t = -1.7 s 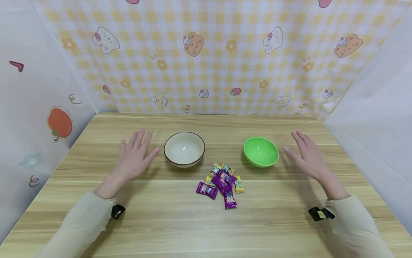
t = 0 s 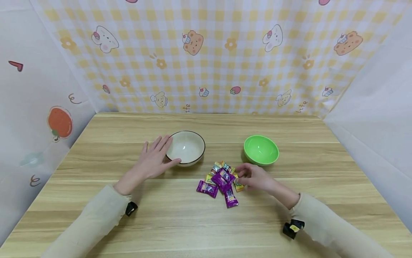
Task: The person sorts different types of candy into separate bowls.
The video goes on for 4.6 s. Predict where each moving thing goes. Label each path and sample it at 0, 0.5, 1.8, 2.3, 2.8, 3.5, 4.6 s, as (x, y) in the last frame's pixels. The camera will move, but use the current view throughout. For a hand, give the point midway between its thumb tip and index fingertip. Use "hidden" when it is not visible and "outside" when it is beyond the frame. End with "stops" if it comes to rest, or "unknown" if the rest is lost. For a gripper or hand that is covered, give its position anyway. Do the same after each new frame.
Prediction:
yellow wrapped candy: (239, 184) (237, 179) (220, 156) (206, 148) (195, 141) (182, 151) (182, 151)
right hand: (234, 178) (233, 182) (217, 154) (203, 147) (192, 139) (209, 147) (210, 170)

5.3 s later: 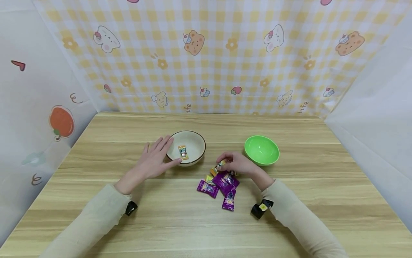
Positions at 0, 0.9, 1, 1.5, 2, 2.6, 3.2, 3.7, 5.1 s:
yellow wrapped candy: (218, 168) (215, 149) (214, 149) (202, 142) (191, 142) (189, 154) stops
yellow wrapped candy: (231, 170) (231, 170) (231, 170) (231, 170) (231, 170) (231, 170) (231, 170) (230, 170) (224, 156)
right hand: (215, 167) (214, 146) (214, 145) (202, 139) (193, 140) (209, 147) (221, 165) (226, 171) (220, 155)

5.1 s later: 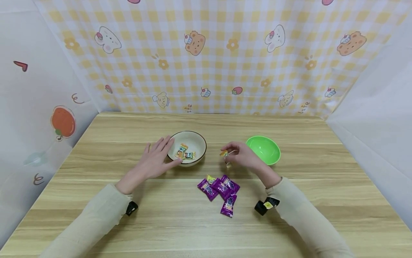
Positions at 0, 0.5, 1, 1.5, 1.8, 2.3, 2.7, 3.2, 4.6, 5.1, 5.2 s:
yellow wrapped candy: (225, 156) (215, 146) (203, 139) (184, 156) stops
yellow wrapped candy: (211, 180) (211, 180) (211, 180) (211, 180) (211, 180) (211, 180) (211, 178) (212, 179) (215, 155) (204, 144) (201, 143)
right hand: (221, 156) (209, 143) (196, 136) (192, 135) (201, 141) (209, 172) (207, 180) (208, 183) (209, 152) (197, 141) (195, 139)

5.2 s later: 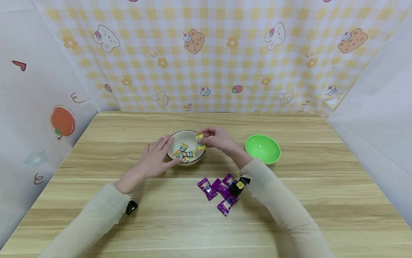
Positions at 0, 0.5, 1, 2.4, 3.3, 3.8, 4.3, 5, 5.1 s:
yellow wrapped candy: (201, 142) (189, 150) (189, 150) hidden hidden hidden hidden hidden hidden
right hand: (195, 138) (197, 139) (206, 150) (264, 151) stops

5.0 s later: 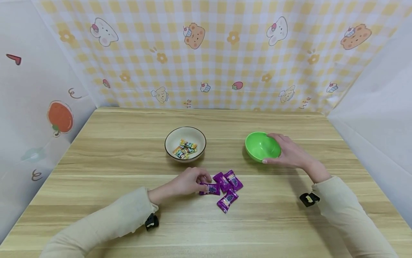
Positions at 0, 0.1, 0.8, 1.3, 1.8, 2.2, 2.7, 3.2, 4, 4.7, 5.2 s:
purple wrapped candy: (210, 189) (210, 188) (216, 179) (235, 162) (252, 147) (259, 151) stops
purple wrapped candy: (222, 181) (222, 181) (222, 181) (222, 181) (222, 181) (222, 181) (222, 181) (223, 183) (223, 181) (230, 168) (239, 157)
left hand: (207, 187) (208, 188) (213, 176) (230, 158) (247, 144) (254, 143) (239, 155) (224, 177) (221, 187) (231, 167) (240, 157)

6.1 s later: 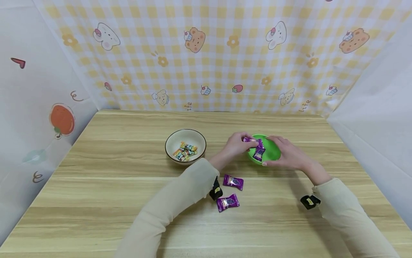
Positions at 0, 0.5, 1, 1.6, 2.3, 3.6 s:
purple wrapped candy: (252, 142) (264, 156) stops
purple wrapped candy: (234, 182) (234, 182) (234, 182) (233, 183) (234, 184) (238, 170)
left hand: (256, 143) (254, 147) (239, 167) (236, 177) (236, 186) (242, 170)

